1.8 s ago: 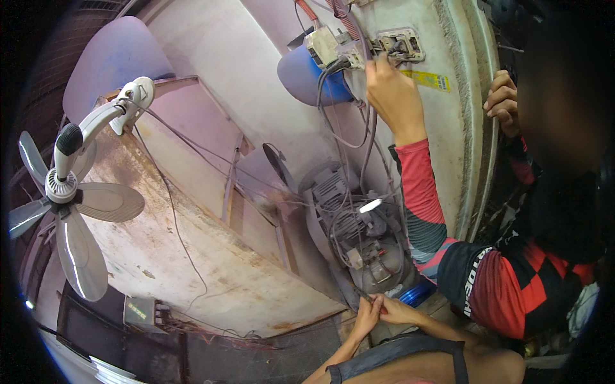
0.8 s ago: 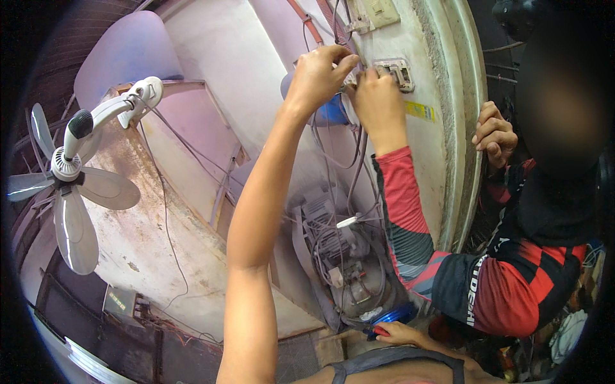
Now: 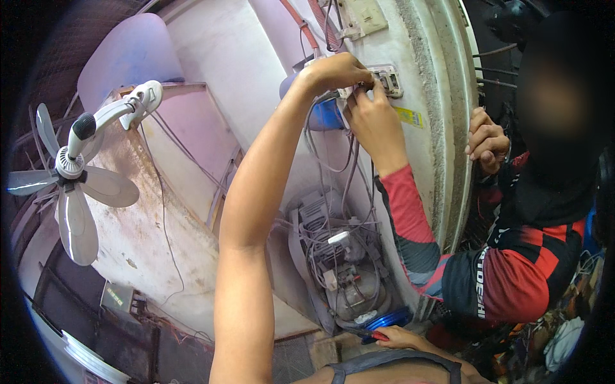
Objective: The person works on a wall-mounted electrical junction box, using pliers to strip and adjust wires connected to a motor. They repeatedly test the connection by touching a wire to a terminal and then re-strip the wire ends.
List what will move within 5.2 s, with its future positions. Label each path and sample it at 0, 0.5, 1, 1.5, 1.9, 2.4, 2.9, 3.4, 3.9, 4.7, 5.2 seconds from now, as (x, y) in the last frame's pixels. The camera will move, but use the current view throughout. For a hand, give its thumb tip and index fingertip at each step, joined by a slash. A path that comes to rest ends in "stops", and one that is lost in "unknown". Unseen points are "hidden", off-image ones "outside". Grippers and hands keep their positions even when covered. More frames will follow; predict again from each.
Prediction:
red-handled long-nose pliers: (375, 334) (378, 334) (383, 330) (380, 338) (383, 335) (390, 330) (382, 329) (391, 328) (397, 327) (399, 325) (402, 323)
grey power plug with cord: (370, 81) (380, 82) (367, 80) (371, 85) (375, 81) (393, 77) (388, 78) (382, 84) (371, 80) (369, 82) (378, 81)
left hand: (372, 79)/(364, 80) (382, 83)/(372, 80) (362, 80)/(354, 76) (374, 95)/(366, 88) (374, 89)/(368, 82) (386, 85)/(381, 81) (386, 86)/(380, 82) (383, 87)/(377, 82) (368, 87)/(362, 83) (367, 91)/(362, 86) (375, 85)/(366, 85)
right hand: (377, 344)/(376, 335) (381, 344)/(380, 334) (387, 342)/(385, 330) (382, 347)/(381, 337) (388, 345)/(384, 334) (393, 341)/(392, 331) (389, 339)/(387, 329) (395, 338)/(393, 327) (399, 337)/(399, 326) (404, 333)/(402, 326) (405, 332)/(406, 322)

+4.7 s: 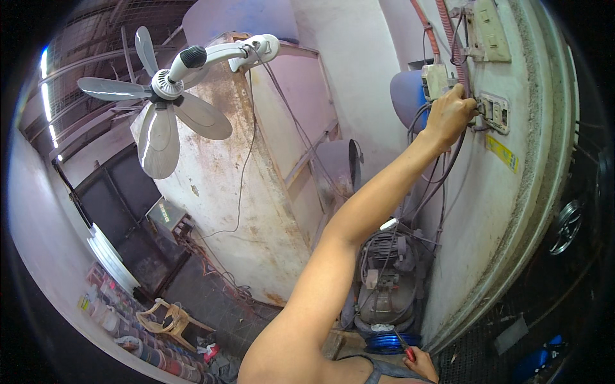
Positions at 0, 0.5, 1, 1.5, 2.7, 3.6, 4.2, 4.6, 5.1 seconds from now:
left hand: (474, 114)/(471, 108) (482, 112)/(475, 108) (448, 158)/(433, 133) (393, 228)/(391, 221) (396, 235)/(395, 226) (398, 235)/(397, 225) (399, 238)/(399, 221) (399, 234)/(397, 207) (397, 234)/(398, 226)

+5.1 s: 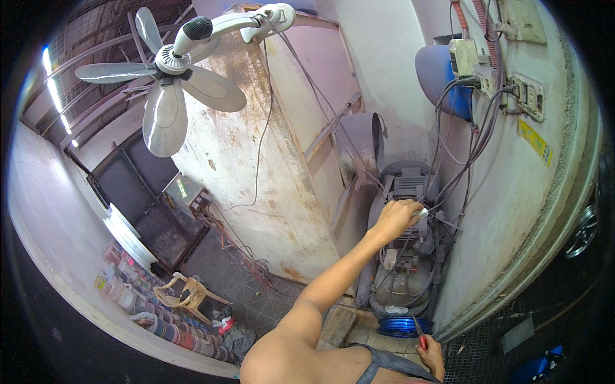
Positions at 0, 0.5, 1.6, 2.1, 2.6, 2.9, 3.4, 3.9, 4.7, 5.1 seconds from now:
white inline cord switch: (421, 212) (423, 206) (426, 210) (431, 205) (421, 204) (422, 214) (422, 212) (421, 217) stops
left hand: (418, 216)/(420, 207) (421, 210)/(421, 201) (426, 213)/(425, 204) (429, 209)/(430, 200) (419, 208)/(419, 199) (421, 217)/(421, 208) stops

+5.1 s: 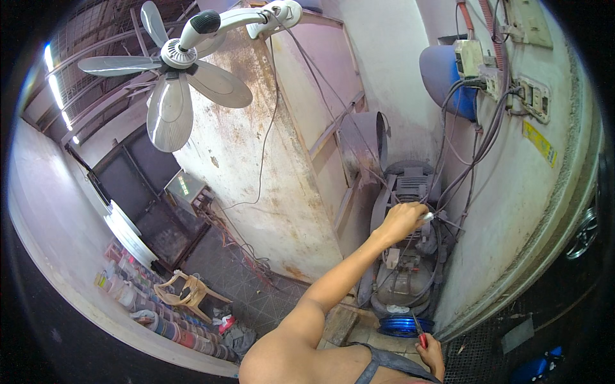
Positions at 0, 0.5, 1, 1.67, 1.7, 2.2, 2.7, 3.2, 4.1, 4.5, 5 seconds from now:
red-handled long-nose pliers: (422, 335) (421, 335) (420, 335) (418, 335) (416, 335) (419, 339) (424, 338) (422, 337) (406, 319) (411, 320) (400, 317)
left hand: (424, 220)/(424, 211) (425, 218)/(427, 208) (429, 210)/(430, 197) (447, 189)/(446, 179) (450, 180)/(448, 171) (506, 91)/(499, 85) (511, 93)/(504, 88) (514, 130)/(512, 110) (205, 145)/(198, 137) (373, 269)/(371, 251) (366, 305)/(359, 303)
right hand: (417, 346)/(423, 338) (417, 347)/(422, 337) (416, 346)/(422, 338) (413, 347)/(419, 339) (413, 347)/(419, 339) (415, 348)/(421, 340) (420, 347)/(425, 339) (417, 346)/(423, 339) (403, 326)/(403, 322) (406, 327)/(406, 324) (398, 316)/(395, 314)

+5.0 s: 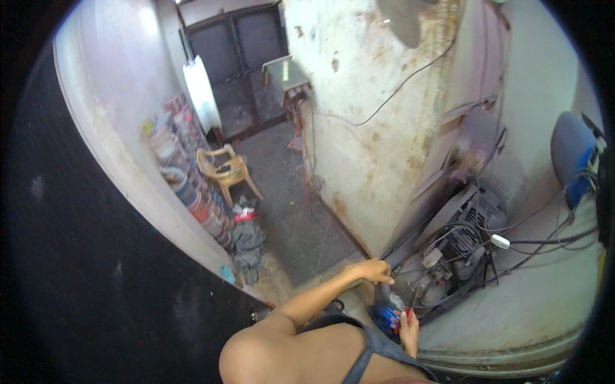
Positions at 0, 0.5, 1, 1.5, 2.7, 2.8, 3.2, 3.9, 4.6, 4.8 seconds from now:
red-handled long-nose pliers: (405, 315) (397, 292) (327, 262) hidden hidden hidden hidden hidden (354, 263) (344, 265)
black and white door: (101, 264) (101, 264) (101, 264) (101, 264) outside outside outside outside hidden hidden
left hand: (391, 285)/(384, 278) (379, 287)/(369, 288) (324, 250)/(328, 252) (259, 230)/(259, 234) (287, 212)/(286, 215) (289, 214)/(288, 216) (301, 220)/(300, 222) (323, 234)/(322, 236) (349, 268)/(349, 268) (343, 270)/(343, 271)
right hand: (404, 313)/(402, 309) (395, 291)/(394, 291) (344, 257)/(344, 257) (327, 324)/(329, 328) (305, 322)/(309, 325) (317, 318)/(322, 320) (374, 238)/(383, 235) (424, 325)/(431, 328) (467, 345)/(472, 348) (469, 349)/(473, 352)

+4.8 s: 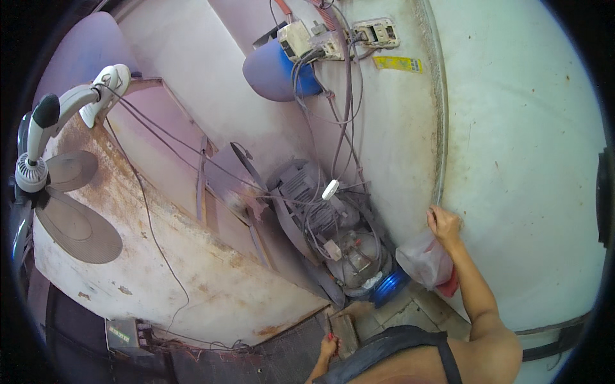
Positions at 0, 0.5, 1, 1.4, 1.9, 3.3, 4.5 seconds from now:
red-handled long-nose pliers: (331, 335) (321, 354) (316, 368) (291, 337) (226, 288) (303, 226) (299, 257)
grey power plug with cord: (359, 36) (359, 36) (254, 61) (242, 196) (262, 291) (351, 211) (364, 206)
black and white door: (524, 163) (516, 186) stops
left hand: (336, 336)/(337, 336) (328, 354)/(329, 355) (322, 368)/(322, 369) (303, 339)/(302, 341) (263, 298)/(253, 261) (343, 228)/(335, 214) (351, 239)/(331, 225)
right hand: (429, 214)/(432, 208) (352, 67)/(360, 74) (261, 67)/(265, 81) (309, 215)/(303, 228) (323, 298)/(320, 309) (380, 223)/(381, 215) (379, 205)/(366, 210)

